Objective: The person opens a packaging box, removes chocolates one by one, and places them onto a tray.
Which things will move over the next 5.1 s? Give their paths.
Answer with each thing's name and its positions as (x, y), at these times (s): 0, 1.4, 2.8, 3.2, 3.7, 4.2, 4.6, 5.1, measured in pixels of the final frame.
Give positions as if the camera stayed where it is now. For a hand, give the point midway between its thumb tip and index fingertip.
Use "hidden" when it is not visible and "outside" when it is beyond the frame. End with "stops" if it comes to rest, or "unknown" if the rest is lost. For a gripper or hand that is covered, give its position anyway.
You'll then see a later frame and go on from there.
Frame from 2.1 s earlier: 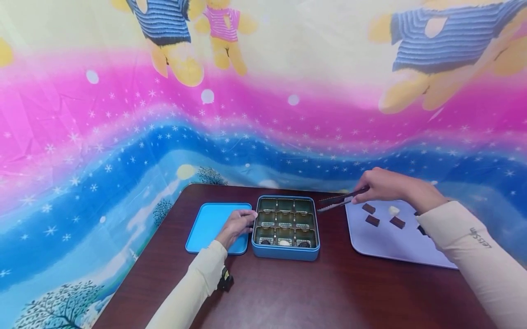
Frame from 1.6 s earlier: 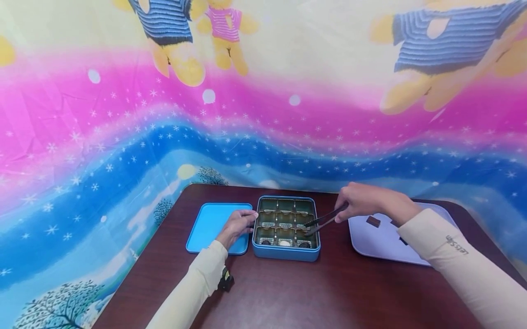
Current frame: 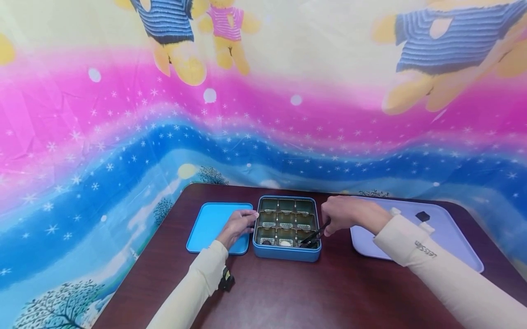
metal tongs: (318, 232) (337, 217) (397, 224) (399, 230) (396, 223) (358, 207) (329, 213) (308, 223)
dark oval chocolate: (305, 244) (315, 224) (375, 228) (377, 235) stops
right hand: (332, 237) (351, 223) (414, 231) (416, 235) (411, 229) (371, 212) (342, 217) (321, 227)

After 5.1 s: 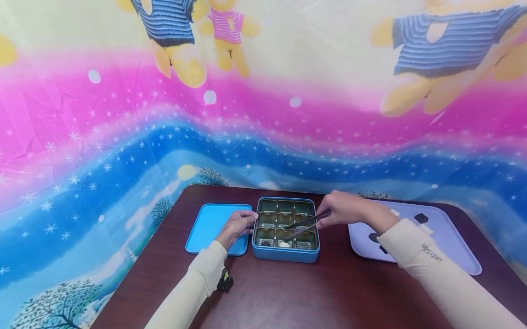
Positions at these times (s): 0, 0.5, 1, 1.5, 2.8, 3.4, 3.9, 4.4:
metal tongs: (306, 224) (303, 230) (300, 232) (298, 234) (299, 232) (302, 228) (318, 218) (343, 211)
white oval chocolate: (284, 244) (284, 244) (284, 244) (284, 244) (282, 242) (283, 236) (295, 226) (318, 216)
right hand: (320, 228) (314, 233) (309, 234) (308, 237) (312, 236) (315, 229) (331, 222) (359, 217)

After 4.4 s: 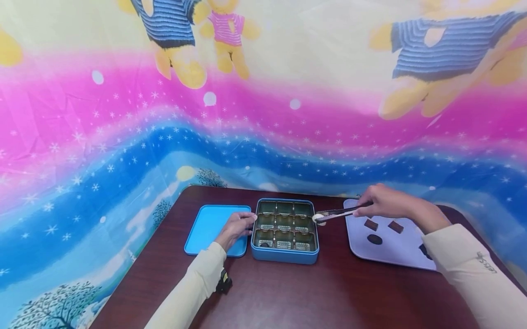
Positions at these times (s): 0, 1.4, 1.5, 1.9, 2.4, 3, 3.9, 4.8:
metal tongs: (343, 212) (413, 225) (414, 226) (418, 233) (426, 239) (423, 229) (342, 205) (296, 220)
white oval chocolate: (318, 218) (386, 225) (387, 226) (391, 233) (399, 240) stops
right hand: (358, 218) (432, 233) (433, 234) (438, 240) (445, 244) (440, 234) (354, 211) (309, 224)

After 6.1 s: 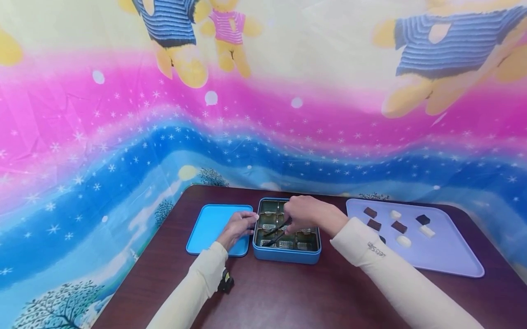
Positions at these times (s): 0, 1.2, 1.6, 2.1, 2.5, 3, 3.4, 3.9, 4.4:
metal tongs: (278, 230) (275, 233) (276, 233) (278, 229) (281, 224) (302, 208) (339, 197) (372, 200) (407, 208)
dark rounded chocolate: (266, 244) (266, 243) (267, 243) (265, 241) (267, 234) (283, 215) (318, 201) (349, 202) (381, 208)
right hand: (289, 232) (287, 234) (289, 236) (292, 233) (297, 227) (317, 211) (354, 205) (386, 205) (424, 214)

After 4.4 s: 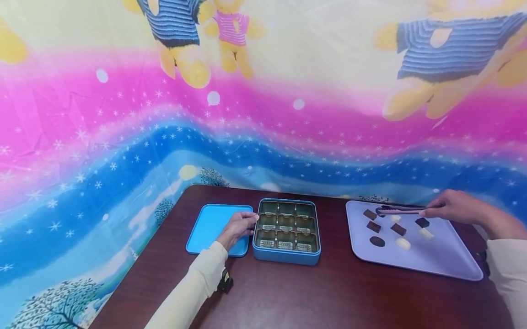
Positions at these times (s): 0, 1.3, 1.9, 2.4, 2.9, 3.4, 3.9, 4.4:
metal tongs: (407, 210) hidden hidden (431, 220) (384, 226) (354, 243) (352, 256) (351, 262)
dark rounded chocolate: (381, 210) hidden hidden (431, 247) stops

